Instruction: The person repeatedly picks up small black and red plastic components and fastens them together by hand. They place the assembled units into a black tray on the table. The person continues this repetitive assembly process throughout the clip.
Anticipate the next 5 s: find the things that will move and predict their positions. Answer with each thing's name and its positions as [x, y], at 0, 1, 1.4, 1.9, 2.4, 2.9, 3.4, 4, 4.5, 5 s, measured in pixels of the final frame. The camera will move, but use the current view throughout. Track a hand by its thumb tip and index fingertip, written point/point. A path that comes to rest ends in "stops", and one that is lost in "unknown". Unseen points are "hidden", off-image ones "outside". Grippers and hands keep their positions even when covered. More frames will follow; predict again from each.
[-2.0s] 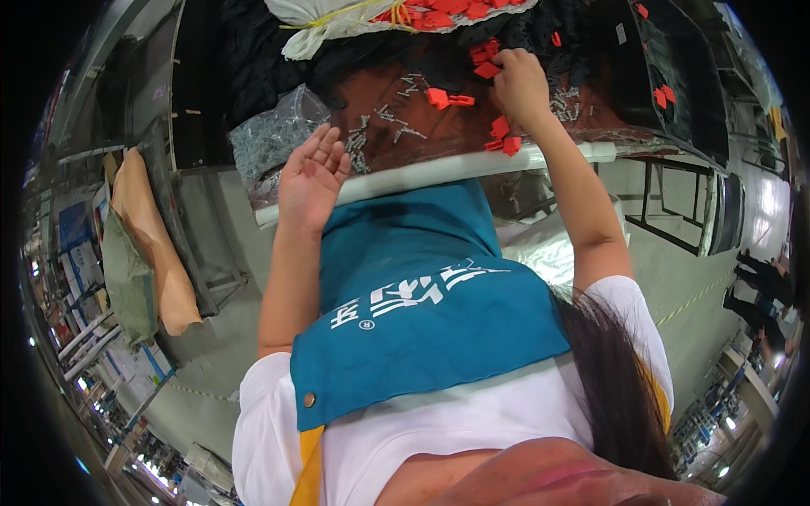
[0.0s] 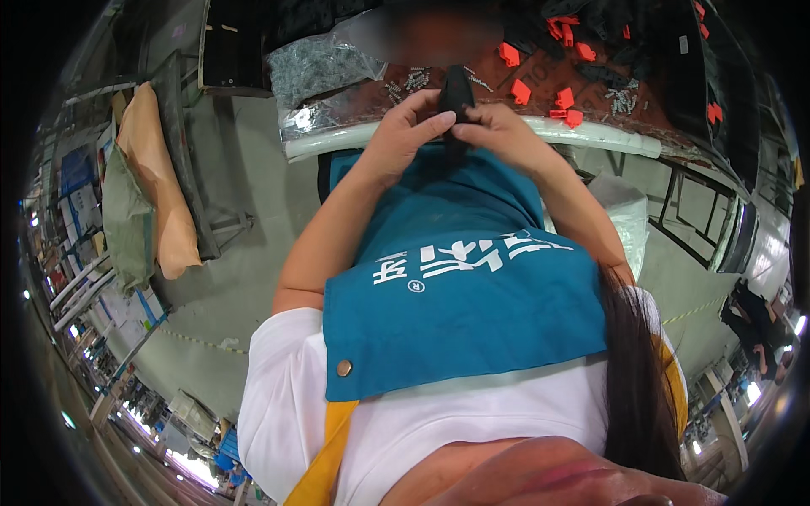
black plastic base: [456, 108] [423, 100] [428, 101] [427, 96] [421, 90] [422, 86] [431, 97] [434, 92] [434, 100] [444, 97]
red plastic clip: [509, 54] [509, 54] [509, 54] [510, 53] [512, 52] [460, 64] [458, 87] [463, 82] [452, 95] [456, 94]
left hand: [443, 111]/[449, 99] [418, 96]/[418, 85] [426, 102]/[425, 89] [426, 96]/[424, 89] [424, 91]/[422, 84] [423, 86]/[421, 77] [437, 103]/[432, 88] [438, 98]/[434, 75] [439, 106]/[439, 82] [442, 104]/[453, 96]
right hand: [454, 131]/[446, 130] [455, 91]/[448, 83] [454, 99]/[450, 92] [468, 66]/[470, 63] [509, 54]/[515, 43] [475, 72]/[471, 53] [465, 93]/[462, 74] [465, 88]/[473, 77] [451, 97]/[454, 77] [454, 119]/[466, 85]

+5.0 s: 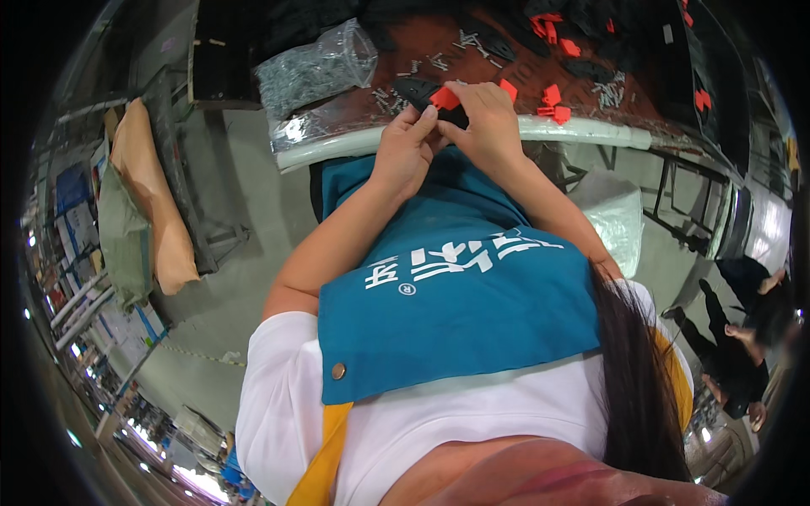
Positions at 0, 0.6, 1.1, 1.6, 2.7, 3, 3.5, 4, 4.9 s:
black plastic base: [432, 101] [576, 95] [521, 73] [541, 92] stops
red plastic clip: [444, 97] [577, 96] [525, 75] [548, 89] stops
black plastic base: hidden hidden hidden hidden [490, 49] [454, 108] [409, 113] [396, 115] [407, 108]
left hand: [431, 109]/[441, 100] [421, 108]/[427, 94] [430, 104]/[438, 93] [420, 105]/[429, 94] [437, 89]/[446, 82] [430, 80]/[444, 76] [392, 99]/[398, 90] [380, 103]/[387, 94] [405, 107]/[404, 96]
right hand: [444, 122]/[454, 88] [565, 105]/[584, 95] [493, 91]/[522, 78] [529, 105]/[550, 82] [494, 67]/[513, 49] [461, 103]/[450, 79] [452, 27]/[450, 22] [434, 62]/[437, 53] [432, 102]/[428, 97]

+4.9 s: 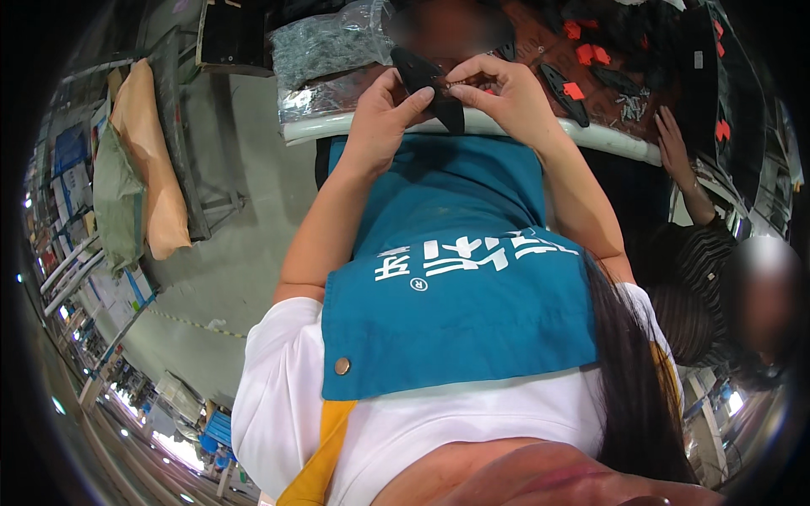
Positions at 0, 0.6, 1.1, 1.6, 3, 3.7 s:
black plastic base: [430, 91] [449, 92] [438, 90] [468, 101] [465, 87] [471, 75]
red plastic clip: [572, 29] [572, 29] [575, 30] [491, 85] [501, 91] [485, 70]
small metal spring: [447, 86] [463, 85] [451, 77] [473, 80] [479, 88] hidden
left hand: [429, 90]/[429, 78] [451, 89]/[447, 77] [431, 78]/[433, 69] [445, 80]/[468, 71] [465, 94]/[468, 74] [458, 76]/[469, 70]
right hand: [458, 88]/[454, 82] [477, 82]/[478, 69] [576, 46]/[583, 34] [501, 88]/[480, 71] [501, 103]/[501, 87] [475, 93]/[498, 62]

